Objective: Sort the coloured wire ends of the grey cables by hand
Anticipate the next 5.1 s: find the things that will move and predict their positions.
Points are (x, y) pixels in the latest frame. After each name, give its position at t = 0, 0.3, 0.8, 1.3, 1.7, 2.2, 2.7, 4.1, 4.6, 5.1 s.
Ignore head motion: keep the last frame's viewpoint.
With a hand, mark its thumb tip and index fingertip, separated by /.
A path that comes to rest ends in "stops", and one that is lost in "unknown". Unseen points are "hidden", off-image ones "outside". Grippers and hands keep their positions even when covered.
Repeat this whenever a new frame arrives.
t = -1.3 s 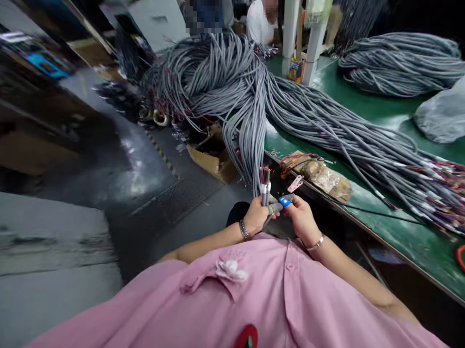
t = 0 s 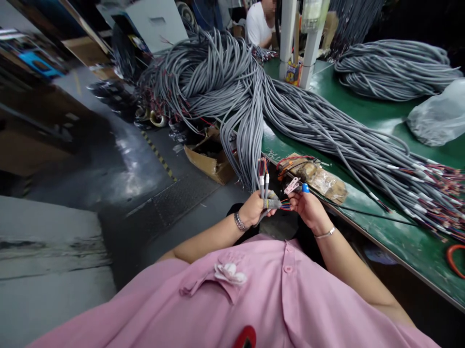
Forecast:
bunch of grey cables with coloured wire ends: (264, 190) (267, 184) (270, 186) (264, 190) (265, 189) (266, 189) (269, 188) (262, 193) (269, 201) (260, 202)
left hand: (281, 204)/(275, 205) (282, 198)/(276, 199) (282, 201)/(277, 201) (280, 204)/(275, 206) (282, 201)/(277, 205) (282, 201)/(277, 205) (284, 200)/(279, 205) (279, 200)/(274, 206) (285, 213)/(279, 217) (278, 208)/(275, 214)
right hand: (304, 185)/(292, 192) (302, 184)/(294, 190) (301, 180)/(292, 187) (301, 182)/(290, 188) (297, 182)/(290, 189) (301, 184)/(294, 190) (302, 180)/(292, 186) (304, 187)/(287, 193) (280, 207)/(281, 208) (280, 205)/(280, 207)

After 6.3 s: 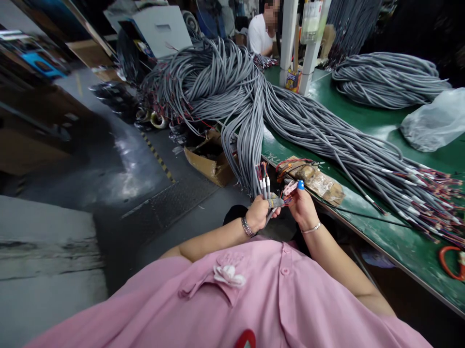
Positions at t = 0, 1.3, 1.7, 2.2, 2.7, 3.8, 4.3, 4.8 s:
bunch of grey cables with coloured wire ends: (266, 191) (262, 192) (261, 199) (272, 208) (263, 201) (262, 202) (259, 201) (258, 199)
left hand: (282, 201)/(279, 205) (280, 199)/(276, 204) (278, 206)/(272, 211) (282, 220)/(279, 220) (280, 208)/(278, 213) (279, 207)/(276, 214) (276, 204)/(273, 211) (275, 203)/(273, 209)
right hand: (301, 181)/(291, 187) (299, 181)/(290, 185) (291, 194)/(283, 202) (277, 211)/(278, 212) (285, 209)/(284, 209) (277, 202)/(276, 207) (278, 204)/(278, 206) (279, 206)/(281, 208)

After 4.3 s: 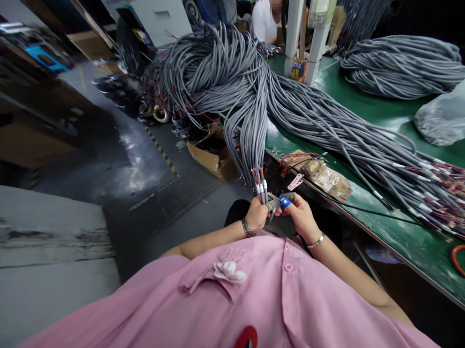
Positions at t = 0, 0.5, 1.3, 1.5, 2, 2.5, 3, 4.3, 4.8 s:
bunch of grey cables with coloured wire ends: (263, 195) (262, 194) (264, 189) (268, 183) (273, 180) (271, 184) (266, 185) stops
left hand: (281, 199)/(278, 206) (280, 198)/(277, 204) (279, 198)/(277, 201) (282, 195)/(280, 198) (286, 191)/(285, 194) (286, 197)/(283, 200) (284, 193)/(281, 196) stops
right hand: (283, 199)/(283, 202) (284, 201)/(285, 203) (308, 187)/(298, 193) (302, 183)/(292, 187) (306, 176)/(296, 183) (313, 177)/(295, 183) (303, 178)/(293, 183) stops

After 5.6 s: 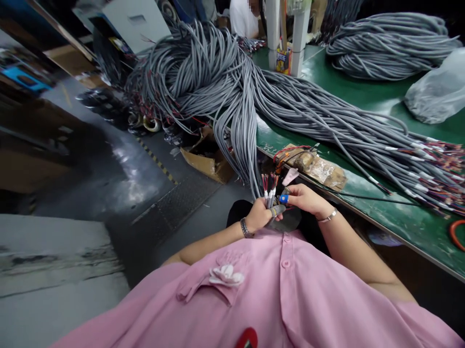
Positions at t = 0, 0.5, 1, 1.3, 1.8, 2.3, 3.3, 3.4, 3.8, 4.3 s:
bunch of grey cables with coloured wire ends: (270, 200) (261, 192) (260, 186) (262, 185) (265, 195) (262, 194) (256, 191) (256, 189) (262, 181) (266, 181)
left hand: (286, 208)/(282, 214) (281, 200)/(280, 204) (280, 190)/(280, 195) (282, 189)/(280, 195) (282, 200)/(280, 206) (280, 200)/(278, 204) (274, 195)/(275, 201) (274, 195)/(274, 200) (279, 190)/(279, 196) (283, 190)/(281, 195)
right hand: (280, 200)/(283, 204) (305, 176)/(292, 187) (297, 172)/(287, 177) (295, 172)/(287, 176) (285, 195)/(284, 196) (282, 202)/(281, 196) (283, 195)/(284, 198) (294, 186)/(289, 192) (300, 171)/(291, 180) (300, 169)/(288, 176)

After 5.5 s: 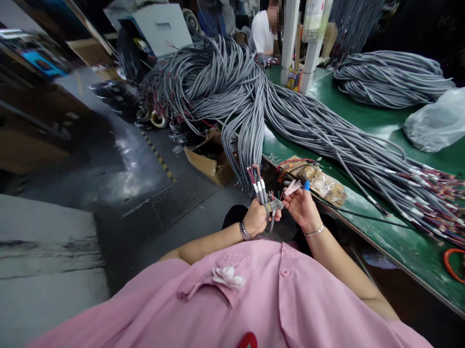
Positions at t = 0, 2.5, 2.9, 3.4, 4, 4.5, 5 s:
bunch of grey cables with coloured wire ends: (261, 193) (267, 231) (257, 211) (259, 213) (254, 205) stops
left hand: (280, 200)/(279, 205) (276, 239)/(281, 235) (273, 220)/(278, 211) (276, 219)/(275, 222) (274, 213)/(271, 216) stops
right hand: (305, 183)/(291, 189) (287, 233)/(283, 227) (282, 226)/(284, 215) (276, 215)/(279, 212) (277, 211)/(277, 210) (277, 209)/(278, 209) (273, 211)/(275, 211)

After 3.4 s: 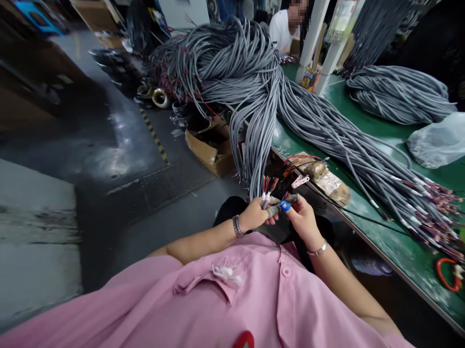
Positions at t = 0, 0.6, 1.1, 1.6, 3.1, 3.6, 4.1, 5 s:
bunch of grey cables with coloured wire ends: (266, 201) (261, 193) (261, 193) (262, 196) (257, 190) (257, 192) (264, 185) (275, 186)
left hand: (284, 208)/(280, 212) (281, 203)/(277, 206) (282, 200)/(278, 205) (280, 203)/(277, 207) (276, 196)/(272, 200) (276, 198)/(272, 201) (282, 195)/(277, 199) (291, 197)/(285, 201)
right hand: (284, 205)/(286, 202) (285, 201)/(284, 200) (285, 199)/(285, 200) (280, 200)/(282, 202) (282, 202)/(283, 204) (282, 199)/(283, 201) (312, 188)/(299, 191) (299, 190)/(293, 191)

